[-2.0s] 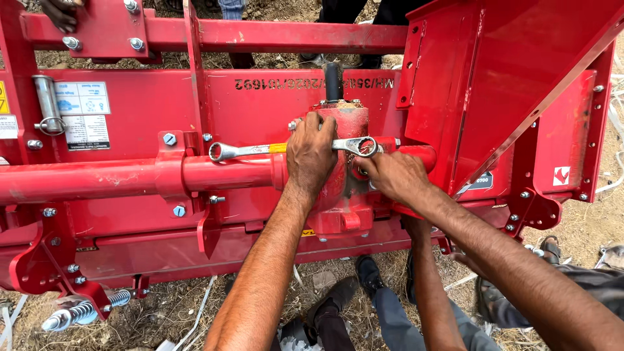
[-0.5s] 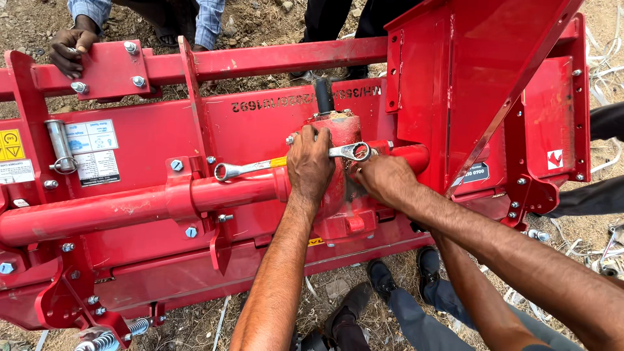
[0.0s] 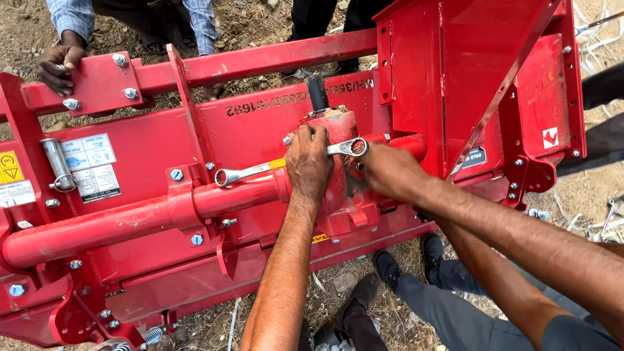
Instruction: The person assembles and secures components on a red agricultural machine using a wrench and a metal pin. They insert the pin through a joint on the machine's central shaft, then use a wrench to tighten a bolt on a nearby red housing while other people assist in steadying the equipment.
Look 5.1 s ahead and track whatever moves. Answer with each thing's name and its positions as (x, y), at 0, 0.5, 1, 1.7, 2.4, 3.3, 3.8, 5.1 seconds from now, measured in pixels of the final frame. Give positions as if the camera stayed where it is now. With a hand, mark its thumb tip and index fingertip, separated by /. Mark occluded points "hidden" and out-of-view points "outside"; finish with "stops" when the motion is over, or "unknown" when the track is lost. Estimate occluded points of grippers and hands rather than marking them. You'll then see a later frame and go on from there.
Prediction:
thin metal dipstick pin with brass hex head: (359, 167) (359, 167) (377, 168) (388, 173) (391, 179) (360, 170) (359, 170) (356, 166)
right hand: (365, 170)/(361, 160) (360, 172)/(362, 157) (375, 175)/(384, 163) (413, 177)/(411, 171) (422, 176)/(413, 189) (361, 176)/(364, 161) (363, 175)/(360, 164) (370, 183)/(354, 166)

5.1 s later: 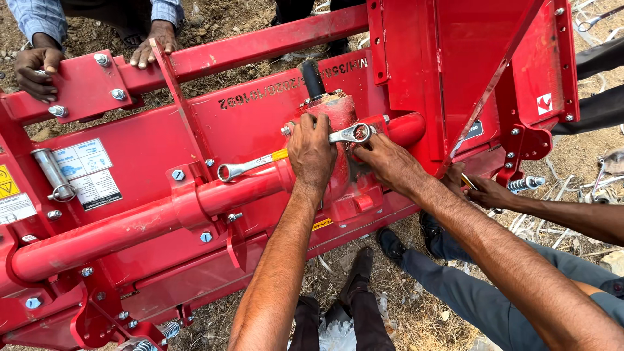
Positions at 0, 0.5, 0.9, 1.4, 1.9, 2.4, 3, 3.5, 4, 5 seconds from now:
thin metal dipstick pin with brass hex head: (359, 149) (359, 150) (359, 152) (361, 151) (356, 150) hidden hidden hidden hidden (349, 158)
left hand: (327, 135)/(323, 125) (327, 135)/(323, 127) (326, 136)/(323, 127) (328, 135)/(323, 127) (328, 135)/(323, 127) (325, 134)/(322, 128) (323, 136)/(321, 132) (319, 144)/(316, 139) (323, 138)/(321, 131) (323, 139)/(321, 133)
right hand: (374, 165)/(357, 149) (372, 165)/(358, 153) (365, 161)/(357, 147) (360, 159)/(362, 145) (354, 152)/(370, 151) (353, 149)/(363, 147) (353, 156)/(367, 157) (344, 155)/(352, 148) (354, 159)/(357, 152) (354, 158)/(368, 149)

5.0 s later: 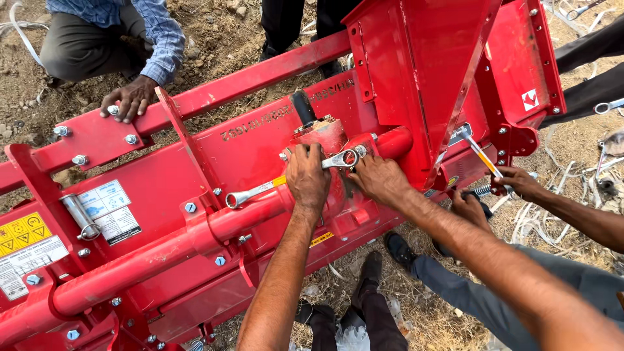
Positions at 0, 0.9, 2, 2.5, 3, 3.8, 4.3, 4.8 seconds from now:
silver double ring wrench with yellow band: (292, 178) (293, 180) (293, 184) (297, 181) (292, 183) (293, 180) (291, 177) (321, 211)
thin metal dipstick pin with brass hex head: (349, 172) (347, 175) (353, 175) (354, 178) (349, 172) (352, 176) (356, 170) (342, 188)
left hand: (321, 157)/(318, 152) (322, 159)/(319, 153) (322, 161)/(320, 157) (324, 159)/(322, 155) (321, 160)/(319, 154) (321, 161)/(319, 154) (321, 148)/(316, 140) (346, 172)/(340, 174)
right hand: (354, 172)/(367, 162) (350, 179)/(365, 172) (353, 179)/(364, 168) (355, 184)/(364, 171) (350, 177)/(361, 174) (355, 183)/(359, 170) (352, 175)/(364, 164) (336, 202)/(337, 182)

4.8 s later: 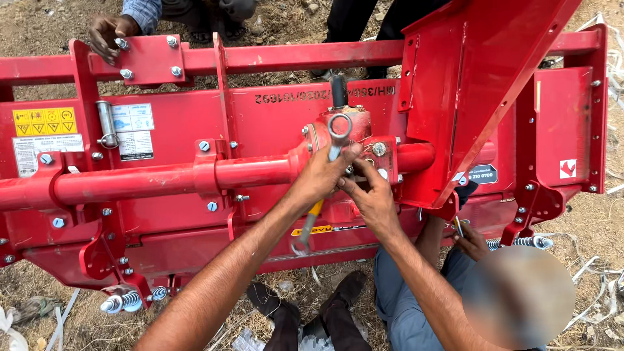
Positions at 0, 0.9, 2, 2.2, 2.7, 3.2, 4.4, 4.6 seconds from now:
silver double ring wrench with yellow band: (323, 185) (296, 144) (295, 146) (298, 146) stops
thin metal dipstick pin with brass hex head: (349, 171) (359, 158) (357, 159) (359, 157) (359, 156) (361, 156) (365, 155) (368, 159)
left hand: (358, 153)/(351, 158) (325, 125)/(327, 114) (325, 127)/(326, 118) (325, 127)/(327, 118) (327, 126)/(328, 120) (327, 125)/(328, 119) (333, 130)/(333, 123) (334, 131)/(334, 123)
right hand: (339, 181)/(346, 164) (365, 166)/(364, 149) (371, 170)/(362, 155) (362, 167)/(364, 157) (362, 167)/(369, 147) (362, 166)/(371, 147) (358, 164)/(377, 153) (363, 158)/(382, 165)

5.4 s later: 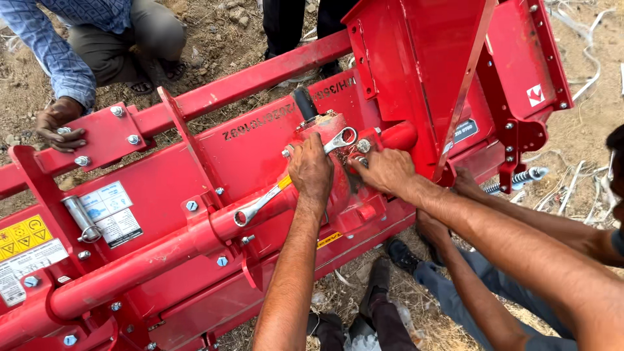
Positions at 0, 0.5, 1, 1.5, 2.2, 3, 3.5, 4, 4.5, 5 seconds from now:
silver double ring wrench with yellow band: (294, 175) (294, 173) (293, 175) (295, 176) (295, 176) (294, 169) (295, 165) (294, 158) (294, 173) (290, 178)
right hand: (353, 162)/(377, 163) (353, 166)/(372, 158) (353, 156)/(368, 155) (348, 167)/(370, 166) (353, 162)/(375, 152) (356, 172)/(367, 151) (359, 160)/(382, 151) (355, 149)/(378, 155) (356, 167)/(380, 161) (348, 159)/(368, 156)

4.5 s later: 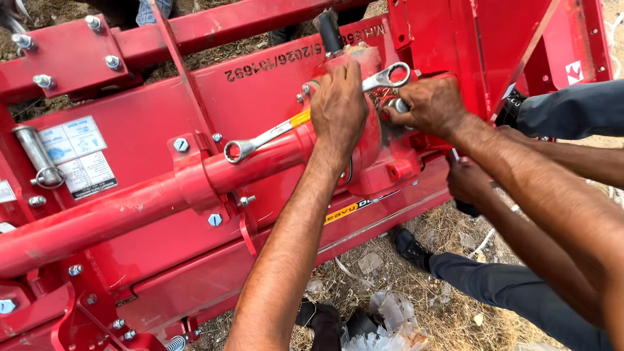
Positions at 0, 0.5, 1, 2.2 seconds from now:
silver double ring wrench with yellow band: (315, 112) (311, 115) (320, 117) (333, 102)
thin metal dipstick pin with brass hex head: (398, 106) (393, 102) (397, 109) (406, 96)
left hand: (352, 86)/(352, 79) (356, 90)/(352, 79) (358, 96)/(357, 86) (373, 85)/(369, 72)
right hand: (385, 113)/(414, 106) (378, 100)/(400, 99) (383, 111)/(407, 106) (394, 97)/(414, 92)

